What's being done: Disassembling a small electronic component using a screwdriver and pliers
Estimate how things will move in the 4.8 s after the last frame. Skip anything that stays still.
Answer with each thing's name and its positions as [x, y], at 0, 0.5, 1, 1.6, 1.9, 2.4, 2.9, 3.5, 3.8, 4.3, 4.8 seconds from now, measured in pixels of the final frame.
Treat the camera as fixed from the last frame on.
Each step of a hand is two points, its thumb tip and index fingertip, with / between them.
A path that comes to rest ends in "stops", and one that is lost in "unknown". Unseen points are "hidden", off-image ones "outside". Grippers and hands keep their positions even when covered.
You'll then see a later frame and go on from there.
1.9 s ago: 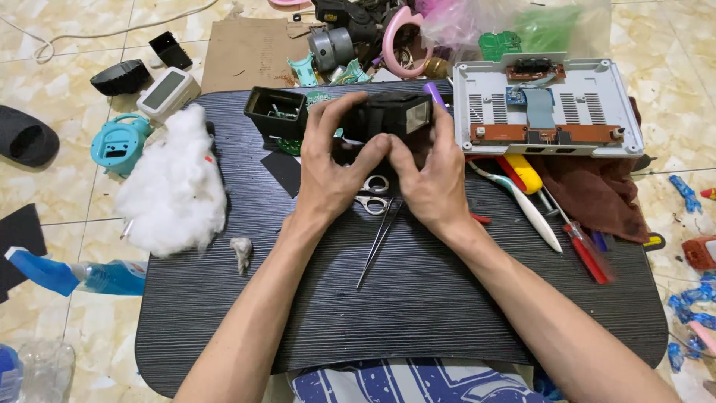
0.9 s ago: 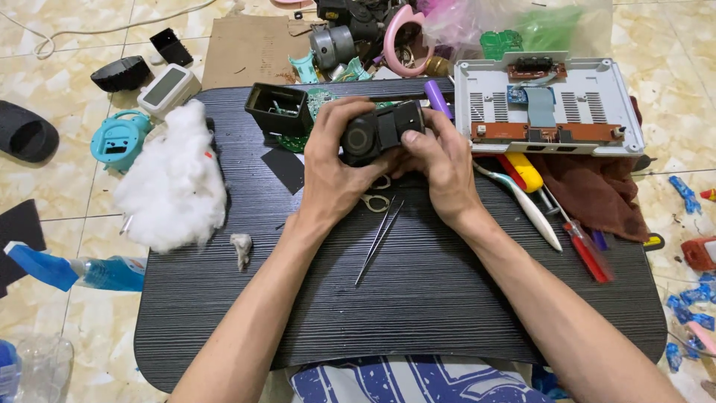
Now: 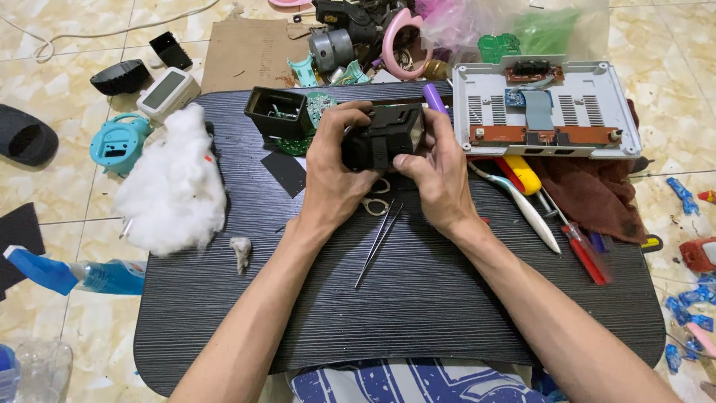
black camera flash head: [384, 137] [385, 135] [382, 126] [387, 124] [389, 123] [385, 123] [377, 123] [369, 121] [365, 120] stops
left hand: [391, 155]/[370, 122] [388, 160]/[373, 117] [394, 138]/[371, 103] [385, 146]/[363, 129] [386, 148]/[361, 124] [401, 157]/[355, 84] [391, 153]/[342, 85] [399, 149]/[339, 106] [398, 149]/[331, 110] [397, 151]/[350, 103] [382, 127]/[350, 104]
right hand: [387, 165]/[399, 114] [383, 169]/[400, 109] [397, 168]/[409, 98] [385, 166]/[394, 105] [381, 154]/[399, 106] [394, 167]/[411, 106] [397, 162]/[420, 102] [403, 139]/[409, 104] [401, 147]/[402, 106] [390, 156]/[404, 115] [409, 168]/[407, 155]

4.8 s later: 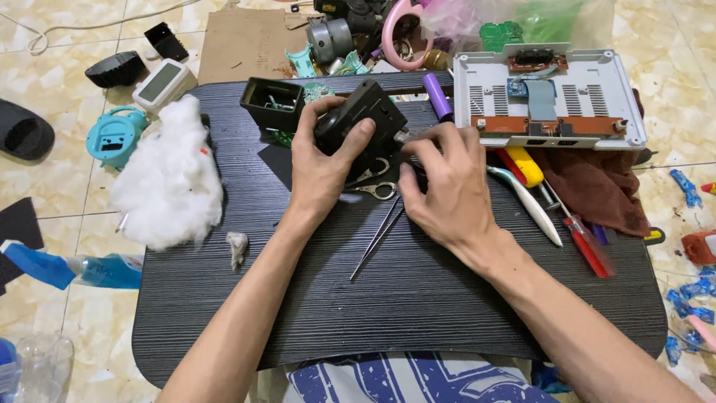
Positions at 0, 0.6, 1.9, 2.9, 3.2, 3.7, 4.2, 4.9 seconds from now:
black camera flash head: [360, 121] [361, 107] [349, 137] [356, 139] [361, 145] [356, 134] stops
red-handled pliers: [479, 218] [479, 218] [409, 165] [415, 175] [417, 177] [402, 171] [403, 181] [390, 174]
small silver scissors: [367, 184] [295, 199] stops
left hand: [380, 124]/[348, 101] [382, 106]/[343, 80] [335, 101]/[331, 112] [335, 99]/[334, 117] [342, 108]/[341, 122] [322, 107]/[327, 112] [317, 114]/[325, 114] [323, 123]/[335, 118]
right hand: [408, 165]/[405, 153] [338, 229]/[344, 201] [410, 164]/[405, 143] [395, 171]/[400, 157] [400, 177]/[403, 163] [382, 169]/[393, 162] [390, 177]/[391, 160] [383, 180]/[388, 158]

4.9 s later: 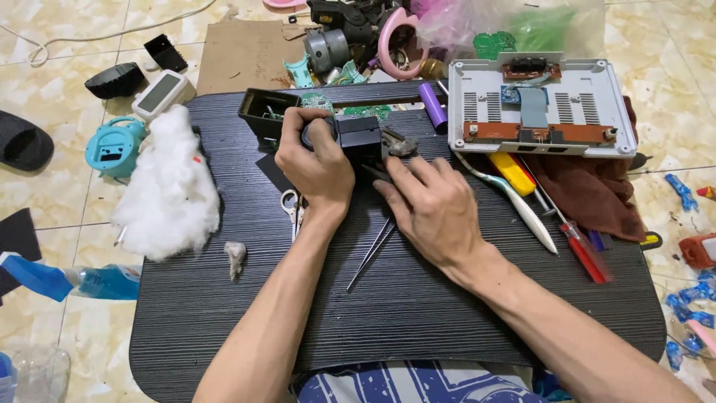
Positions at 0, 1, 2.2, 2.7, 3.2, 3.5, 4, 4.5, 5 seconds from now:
black camera flash head: [350, 139] [350, 137] [350, 138] [360, 140] [362, 135] [357, 138] [361, 140] [364, 144] [366, 146]
red-handled pliers: [386, 176] [395, 182] [409, 169] [411, 162] [414, 153] [409, 143] [400, 135] [401, 130] [403, 130]
left hand: [319, 126]/[331, 121] [314, 121]/[331, 118] [312, 113]/[335, 114] [312, 88]/[363, 99] [395, 163]/[362, 91] [389, 172]/[358, 92] [389, 174]/[360, 93] stops
right hand: [379, 182]/[384, 160] [377, 179]/[387, 162] [393, 167]/[390, 146] [387, 166]/[391, 157] [394, 156]/[396, 149] [389, 152]/[391, 145] [384, 145]/[385, 136] [391, 139]/[388, 136] [389, 138]/[387, 134]

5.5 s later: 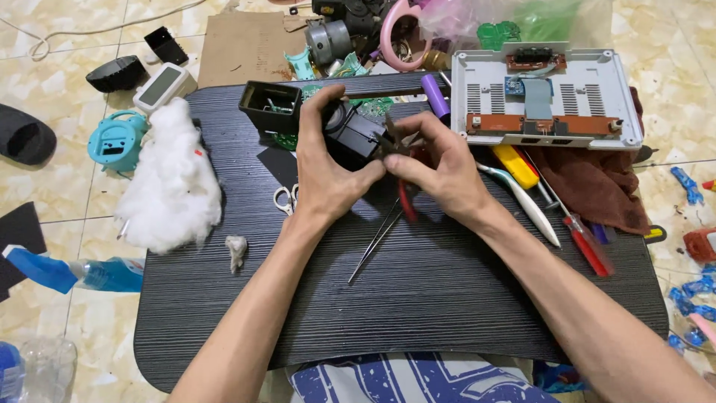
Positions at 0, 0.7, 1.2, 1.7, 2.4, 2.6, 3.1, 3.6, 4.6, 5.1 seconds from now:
black camera flash head: [352, 134] [344, 132] [349, 137] [345, 134] [354, 140] [354, 141] [359, 147] [352, 137] [349, 132] [354, 139]
red-handled pliers: [403, 168] [393, 146] [393, 149] [398, 155] [396, 151] [396, 149] [399, 159] [401, 161] [416, 167] [414, 167]
left hand: [386, 163]/[342, 84] [374, 154]/[324, 84] [377, 159]/[328, 92] [373, 160]/[323, 91] [384, 156]/[336, 100] [380, 157]/[339, 102] [386, 169]/[351, 111] [381, 165]/[327, 80] [379, 166]/[319, 84] [383, 174]/[329, 97]
right hand: [380, 164]/[385, 132] [396, 155]/[389, 113] [395, 156]/[390, 120] [394, 155]/[394, 127] [393, 153]/[397, 129] [393, 155]/[396, 130] [398, 164]/[398, 138] [413, 171]/[396, 132] [416, 170]/[404, 139] [396, 175]/[403, 141]

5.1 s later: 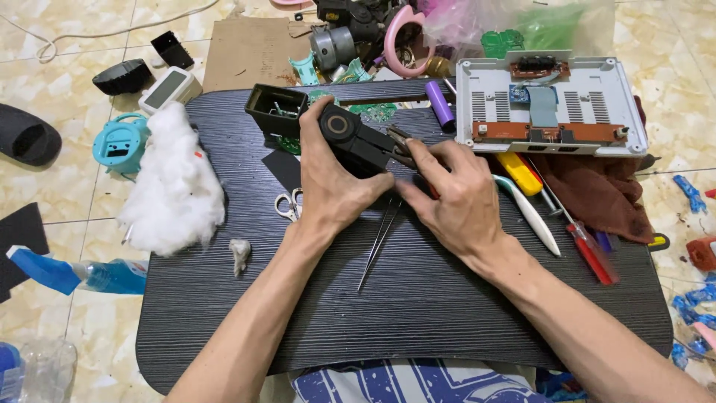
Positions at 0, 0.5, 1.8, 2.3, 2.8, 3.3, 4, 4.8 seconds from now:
black camera flash head: [357, 140] [358, 141] [360, 136] [363, 142] [368, 140] [369, 143] [367, 133] [353, 124]
red-handled pliers: [416, 169] [411, 165] [422, 161] [417, 159] [417, 153] [425, 157] [425, 169] [433, 169]
left hand: [385, 176]/[332, 98] [383, 179]/[340, 96] [392, 165]/[328, 96] [393, 175]/[336, 103] [397, 171]/[338, 101] [408, 168]/[337, 107] [405, 170]/[346, 96] [388, 161]/[335, 83]
right hand: [398, 176]/[406, 142] [409, 169]/[404, 144] [416, 160]/[411, 132] [410, 164]/[408, 142] [410, 158]/[409, 135] [413, 153]/[413, 133] [408, 170]/[410, 140] [439, 144]/[418, 159]

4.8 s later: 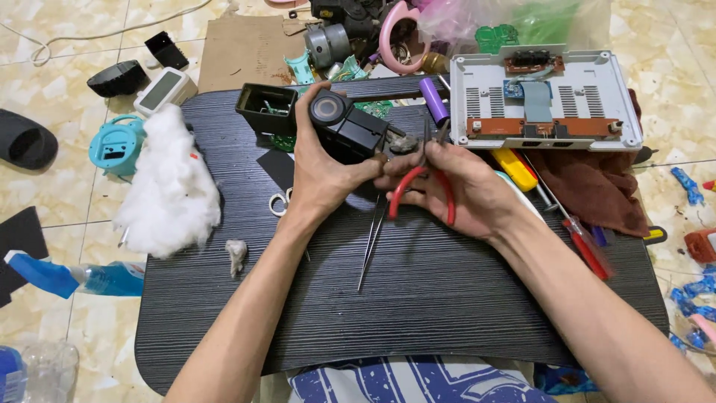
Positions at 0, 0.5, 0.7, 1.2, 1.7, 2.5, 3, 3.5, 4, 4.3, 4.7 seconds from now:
black camera flash head: [347, 125] [355, 126] [356, 129] stops
red-handled pliers: [426, 170] [415, 190] [416, 193] [414, 196] [422, 193] stops
left hand: [382, 162]/[327, 85] [383, 168]/[338, 85] [382, 171]/[342, 85] [378, 175]/[342, 84] [383, 177]/[345, 91] [386, 173]/[341, 88] [383, 173]/[340, 85] stops
right hand: [432, 145]/[411, 160] [413, 165]/[399, 178] [413, 168]/[399, 181] [407, 175]/[394, 183] [414, 172]/[406, 176] [407, 172]/[395, 165] [407, 178]/[396, 171] [409, 174]/[400, 169] stops

